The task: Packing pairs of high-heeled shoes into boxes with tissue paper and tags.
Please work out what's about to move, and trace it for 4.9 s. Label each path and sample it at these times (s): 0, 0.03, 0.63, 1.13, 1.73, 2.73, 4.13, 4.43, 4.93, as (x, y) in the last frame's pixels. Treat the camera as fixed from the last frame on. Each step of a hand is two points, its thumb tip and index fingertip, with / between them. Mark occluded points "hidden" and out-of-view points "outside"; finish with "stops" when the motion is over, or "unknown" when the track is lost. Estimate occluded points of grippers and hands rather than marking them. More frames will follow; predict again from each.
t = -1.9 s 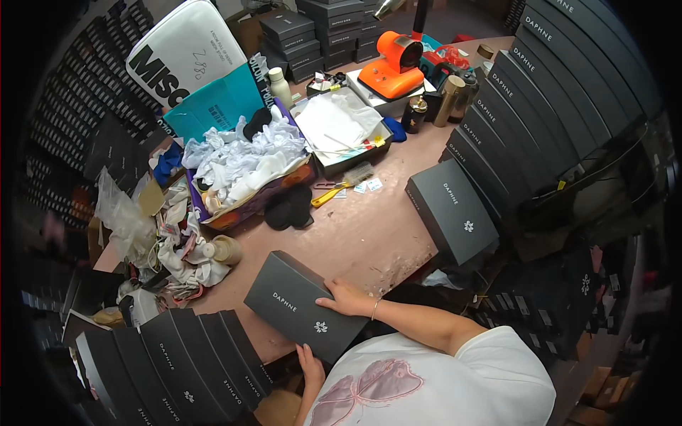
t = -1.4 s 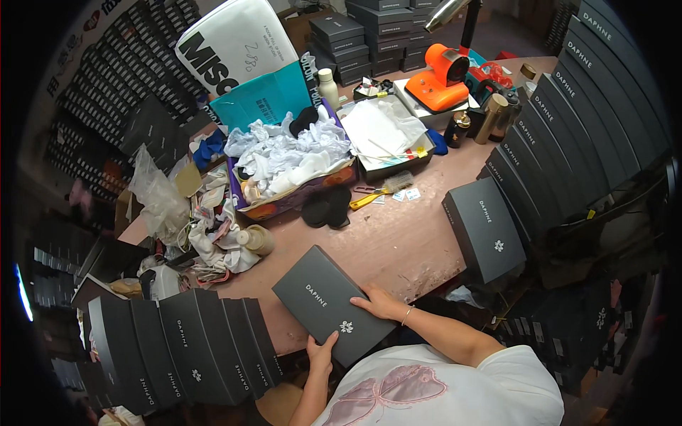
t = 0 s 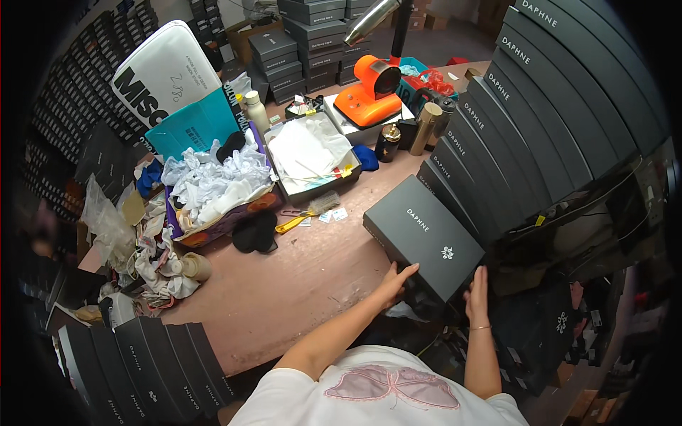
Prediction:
dark gray DAPHNE shoe box: (424, 235) (429, 235) (419, 206) stops
dark gray DAPHNE box lid: (143, 373) (143, 373) (143, 373) (150, 366) (250, 329) (272, 305) stops
dark gray shoe box base: (174, 370) (174, 370) (174, 370) (170, 367) (255, 340) (274, 311) stops
small plastic bottle: (190, 265) (190, 265) (190, 265) (190, 265) (190, 265) (146, 267) (145, 262) (165, 260) (178, 253)
left hand: (416, 266)/(402, 265) (419, 266)/(405, 264) (210, 333)/(189, 317) (160, 367)/(150, 368) (256, 353)/(240, 352) (159, 265)/(152, 259) (176, 257)/(166, 252) (191, 255)/(175, 250) (201, 252)/(187, 252)
right hand: (470, 265)/(467, 258) (475, 276)/(464, 271) (358, 312)/(356, 313) (185, 370)/(197, 349) (288, 337)/(288, 317) (211, 272)/(208, 264) (243, 245)/(241, 232) (307, 286)/(307, 276) (319, 308)/(323, 295)

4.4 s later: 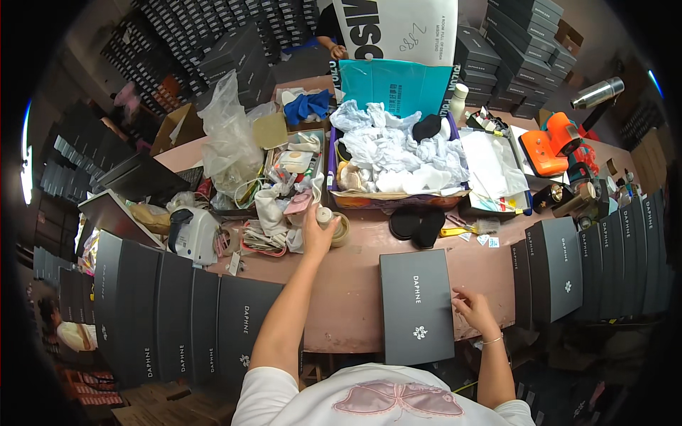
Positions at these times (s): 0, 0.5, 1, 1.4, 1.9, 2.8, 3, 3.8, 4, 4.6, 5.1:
dark gray DAPHNE box lid: (417, 306) (417, 306) (414, 311) (349, 341) (358, 393) stops
dark gray shoe box base: (417, 311) (417, 311) (410, 336) (415, 313) stops
white ribbed foam sheet: hidden hidden hidden (411, 310) (403, 321) (380, 312) stops
cream high-heeled shoe: hidden hidden hidden hidden hidden (408, 338) (389, 308) (384, 323) (420, 271) (380, 334) (363, 338)
white tissue shoe wrapper: hidden hidden hidden hidden hidden (412, 345) (389, 317) (347, 330) (316, 294) (333, 306) (333, 306)
crumpled paper stuffing: hidden hidden hidden hidden hidden hidden hidden hidden hidden (381, 319) (364, 330)
left hand: (336, 217)/(317, 203) (341, 215)/(319, 208) (367, 306)/(367, 299) (344, 331)/(329, 305) (447, 380)/(455, 369) (385, 364)/(369, 327) (367, 331)/(366, 317) (292, 309)/(309, 301) (344, 327)/(335, 313) (357, 311)/(393, 319) (334, 323)/(363, 320)
right hand: (455, 300)/(455, 290) (452, 323)/(456, 311) (451, 313)/(443, 318) (419, 326)/(426, 307) (377, 337)/(374, 330) (419, 350)/(405, 344) (391, 341)/(393, 324) (426, 329)/(433, 302) (444, 303)/(449, 287) (398, 330)/(397, 321) (405, 329)/(403, 317)

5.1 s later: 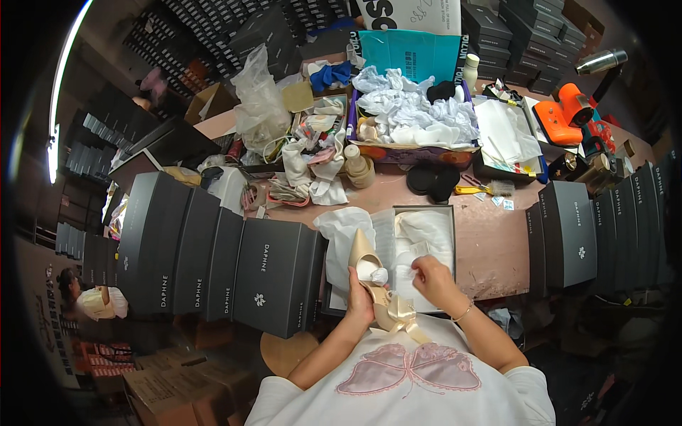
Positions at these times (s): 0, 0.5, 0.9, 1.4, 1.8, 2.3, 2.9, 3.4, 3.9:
cream high-heeled shoe: (375, 285) (380, 287) (377, 290) (390, 287) (382, 295) (384, 292) (325, 279) (361, 293) (376, 302)
crumpled paper stuffing: (377, 276) (413, 251) (409, 248) stops
white toe insert: (364, 268) (373, 270) (400, 271) hidden hidden hidden (403, 255) (366, 282) (367, 280)
left hand: (348, 267)/(377, 268) (355, 267)/(379, 268) (354, 272)/(378, 271) (359, 256)/(381, 257) (350, 242)/(366, 249) (350, 265)/(371, 259) (331, 259)/(343, 247) (338, 256)/(371, 260) (363, 284)/(370, 277)
right hand: (416, 275)/(414, 263) (413, 268)/(413, 255) (410, 284)/(413, 275) (362, 267)/(374, 269) (351, 273)/(353, 255) (349, 285)/(362, 283) (399, 261)/(398, 254) (380, 281)/(378, 277) (372, 290)/(374, 281)

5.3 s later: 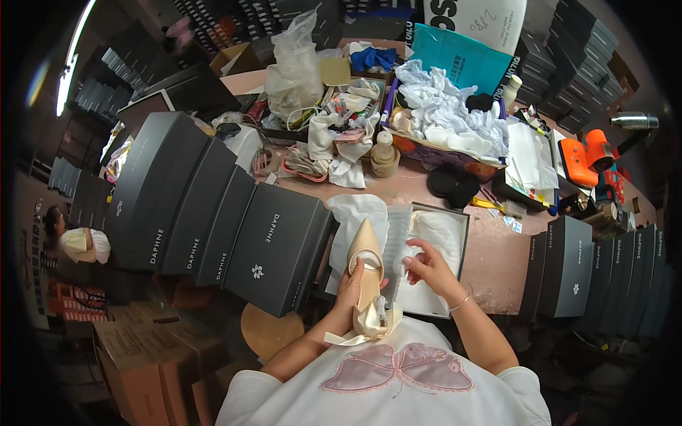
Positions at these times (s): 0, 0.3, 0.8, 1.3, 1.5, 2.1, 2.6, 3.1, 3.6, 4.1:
cream high-heeled shoe: (368, 279) (389, 288) (414, 306) (414, 335) (422, 323) (407, 279) (428, 296) (422, 311) (427, 313) (421, 315)
crumpled paper stuffing: (411, 265) (391, 275) (415, 290) (413, 312) (414, 294) hidden hidden hidden hidden hidden
white toe insert: (367, 259) (391, 262) hidden hidden hidden hidden hidden hidden hidden hidden
left hand: (357, 258)/(369, 260) (377, 264)/(387, 264) (405, 290)/(408, 283) (407, 322)/(402, 308) (414, 319)/(409, 301) (408, 300)/(409, 287) (419, 319)/(420, 307) (413, 335)/(414, 322) (419, 338)/(420, 325) (411, 342)/(416, 326)
right hand: (406, 262)/(406, 250) (388, 285)/(400, 272) (412, 301)/(427, 292) (410, 318)/(419, 294) (413, 300)/(414, 285) (434, 296)/(418, 285) (435, 328)/(454, 308) (442, 326)/(450, 324) (441, 333)/(451, 328) (434, 333)/(443, 329)

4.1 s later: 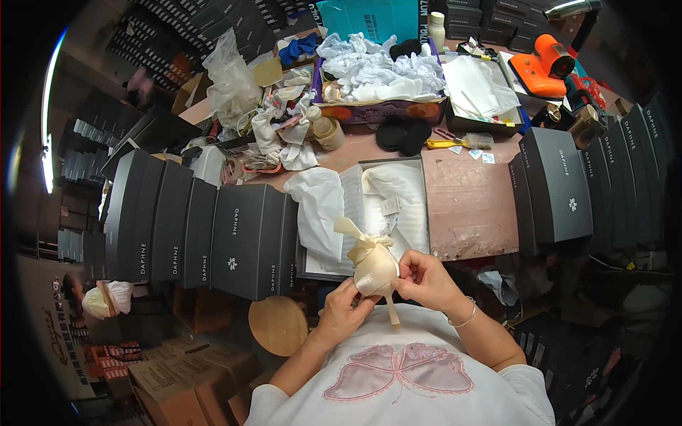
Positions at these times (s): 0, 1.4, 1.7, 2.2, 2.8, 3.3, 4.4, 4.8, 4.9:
cream high-heeled shoe: (375, 267) (337, 275) (339, 286) (325, 273) (321, 274) (344, 273) (367, 265) stops
off-white cleaning cloth: (264, 132) (264, 132) (264, 132) (264, 132) (267, 133) (382, 177) (349, 140) (325, 107) (325, 107)
left hand: (375, 299)/(375, 281) (330, 243)/(349, 235) (329, 255)/(341, 242) (314, 251)/(327, 242) (307, 257)/(318, 247) (337, 243)/(354, 233) (355, 237)/(369, 228) stops
right hand: (393, 284)/(403, 278) (354, 205)/(356, 193) (345, 174)/(344, 171) (291, 167)/(296, 160) (259, 121)/(260, 119) (386, 151)/(392, 155) (339, 137)/(339, 133) (321, 111)/(319, 109) (322, 115)/(321, 111)

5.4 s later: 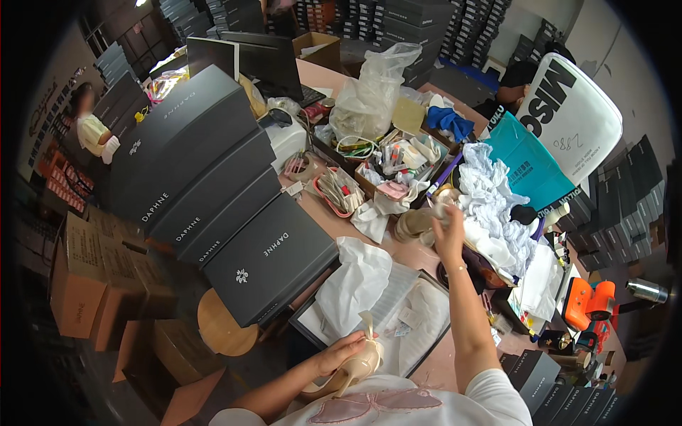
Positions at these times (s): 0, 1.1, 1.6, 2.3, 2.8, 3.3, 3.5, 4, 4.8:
cream high-heeled shoe: (357, 362) (371, 389) (371, 396) (373, 396) (374, 395) (377, 385) (374, 386) (378, 394) (383, 395)
off-white cleaning cloth: (441, 215) (404, 405) (409, 399) (418, 397) (415, 398) (402, 403) (396, 409) (399, 407) (414, 401)
left hand: (362, 340)/(376, 335) (391, 374)/(400, 367) (390, 383)/(400, 369) (390, 386)/(399, 373) (390, 385)/(399, 373) (391, 378)/(402, 353) (387, 379)/(397, 351) (390, 388)/(402, 365) (399, 389)/(407, 371)
right hand: (435, 221)/(446, 209) (395, 414)/(396, 407) (383, 415)/(382, 407) (392, 418)/(390, 411) (387, 420)/(381, 413) (390, 417)/(388, 410) (390, 417)/(388, 411) (389, 422)/(384, 415) (397, 422)/(393, 413)

